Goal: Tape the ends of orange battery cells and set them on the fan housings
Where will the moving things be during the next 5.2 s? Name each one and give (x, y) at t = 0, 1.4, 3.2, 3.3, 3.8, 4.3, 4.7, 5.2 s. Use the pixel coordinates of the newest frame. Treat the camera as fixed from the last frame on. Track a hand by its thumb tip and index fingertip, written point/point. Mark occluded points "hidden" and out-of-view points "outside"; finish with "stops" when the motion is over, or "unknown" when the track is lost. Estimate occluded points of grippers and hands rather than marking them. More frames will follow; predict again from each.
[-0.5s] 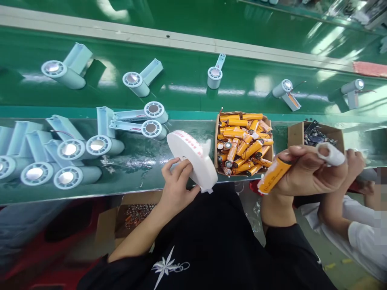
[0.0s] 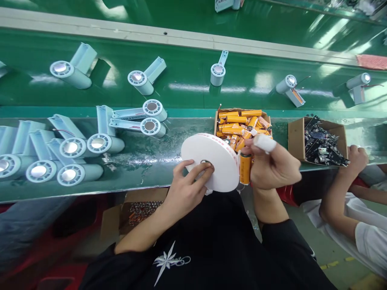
white tape roll: (210, 163) (170, 170) (170, 172) (168, 169) (165, 167) (165, 148) (167, 152) (174, 150)
orange battery cell: hidden (314, 128) (246, 97) (248, 92) (258, 92) (258, 92) (261, 90) hidden
light blue fan housing: (218, 71) (218, 71) (239, 85) (241, 81) (249, 82) (249, 82) (253, 84) (258, 84)
left hand: (199, 179)/(214, 167) (225, 115)/(220, 105) (178, 183)/(183, 169) (172, 190)/(177, 172) (178, 179)/(170, 166) (184, 167)/(175, 150) (179, 169)/(173, 155) (181, 167)/(177, 154)

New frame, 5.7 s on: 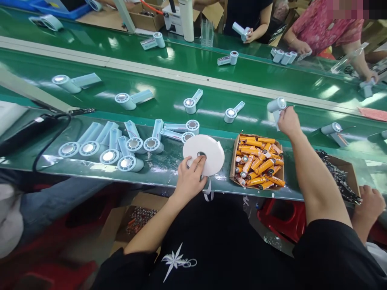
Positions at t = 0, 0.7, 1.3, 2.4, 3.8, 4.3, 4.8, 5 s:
white tape roll: (203, 155) (204, 162) (204, 162) (204, 162) (204, 162) (204, 162) (203, 162) (199, 164)
orange battery cell: hidden hidden hidden (209, 227) (224, 190) (248, 143) (266, 106) (266, 106)
light blue fan housing: (252, 147) (208, 210) (201, 215) (204, 207) (226, 175) (255, 102) (261, 109) (261, 109)
left hand: (202, 173)/(205, 157) (212, 206)/(211, 201) (206, 215)/(205, 211) (207, 228)/(202, 228) (215, 185)/(215, 187) (254, 96)/(253, 99) (205, 186)/(209, 171) (192, 188)/(198, 171)

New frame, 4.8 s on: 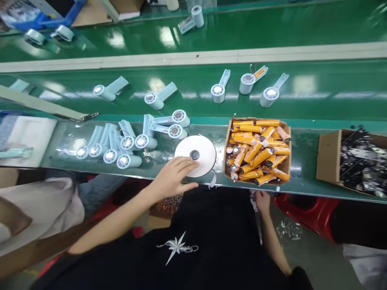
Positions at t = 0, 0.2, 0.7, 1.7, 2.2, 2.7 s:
white tape roll: (195, 155) (195, 156) (177, 161) (204, 167) (198, 162) (193, 159)
orange battery cell: hidden hidden hidden (224, 161) (271, 156) (356, 167)
left hand: (196, 180)/(200, 165) (187, 181)/(192, 164) (180, 185)/(177, 168) (191, 175)/(206, 175) unknown

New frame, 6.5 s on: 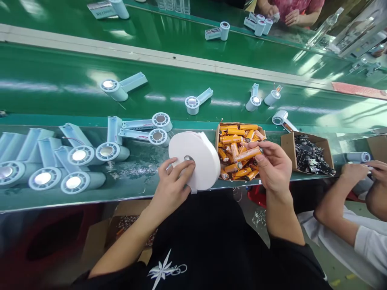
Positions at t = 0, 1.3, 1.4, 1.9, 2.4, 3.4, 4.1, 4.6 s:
white tape roll: (194, 161) (207, 162) (209, 159) (215, 159) (199, 164) (175, 171) stops
orange battery cell: (248, 154) (252, 160) (263, 152) (258, 163) (283, 153) (311, 145) (306, 145) (297, 137)
light blue fan housing: (254, 98) (254, 98) (254, 98) (254, 98) (254, 98) (254, 98) (286, 110) (268, 129)
left hand: (181, 180)/(197, 165) (193, 177)/(213, 168) (197, 176)/(215, 166) (196, 175)/(222, 172) unknown
right hand: (252, 157)/(255, 147) (247, 153)/(245, 143) (263, 148)/(263, 135) (249, 161)/(242, 149) (287, 157)/(286, 142) (305, 148)/(319, 141) (298, 148)/(306, 141) (290, 139)/(297, 132)

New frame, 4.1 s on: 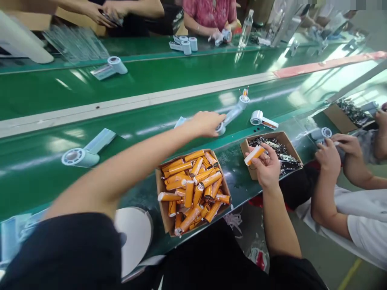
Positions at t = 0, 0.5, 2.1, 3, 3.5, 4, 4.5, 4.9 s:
white tape roll: (124, 240) (124, 240) hidden hidden hidden hidden (119, 232) (126, 232)
orange battery cell: (254, 155) (240, 152) (227, 128) (227, 121) stops
light blue fan housing: (226, 122) (217, 147) (221, 127) (218, 123) stops
orange battery cell: hidden hidden hidden hidden hidden hidden (180, 181) (182, 195)
left hand: (216, 133)/(220, 123) (210, 139)/(217, 144) (221, 121)/(219, 119) unknown
right hand: (250, 159)/(258, 146) (239, 152)/(244, 141) (225, 144)/(225, 133) (206, 199)/(208, 197) outside (168, 230)/(169, 219) (183, 182)/(187, 172) (189, 200)/(191, 189)

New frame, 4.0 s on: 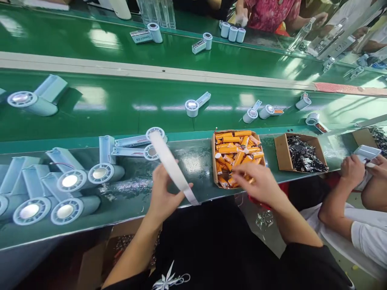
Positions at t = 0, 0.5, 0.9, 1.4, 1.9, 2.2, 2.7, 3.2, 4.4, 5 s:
white tape roll: hidden (195, 168) (206, 167) (203, 165) (211, 160) (229, 199) (182, 176) stops
orange battery cell: hidden (250, 144) (247, 156) (241, 161) (260, 151) (282, 161) (303, 154) (293, 155) (257, 125) hidden
light blue fan housing: (252, 113) (252, 113) (252, 113) (252, 113) (252, 113) (252, 113) (252, 113) (285, 106) (256, 121) (260, 108)
right hand: (228, 178)/(224, 173) (260, 143)/(255, 140) (258, 158)/(252, 154) (242, 168)/(239, 154) (258, 155)/(259, 138) (294, 163)/(294, 152) (305, 154)/(312, 148) (295, 156)/(299, 152) (256, 128)/(255, 121) (264, 119)/(260, 118)

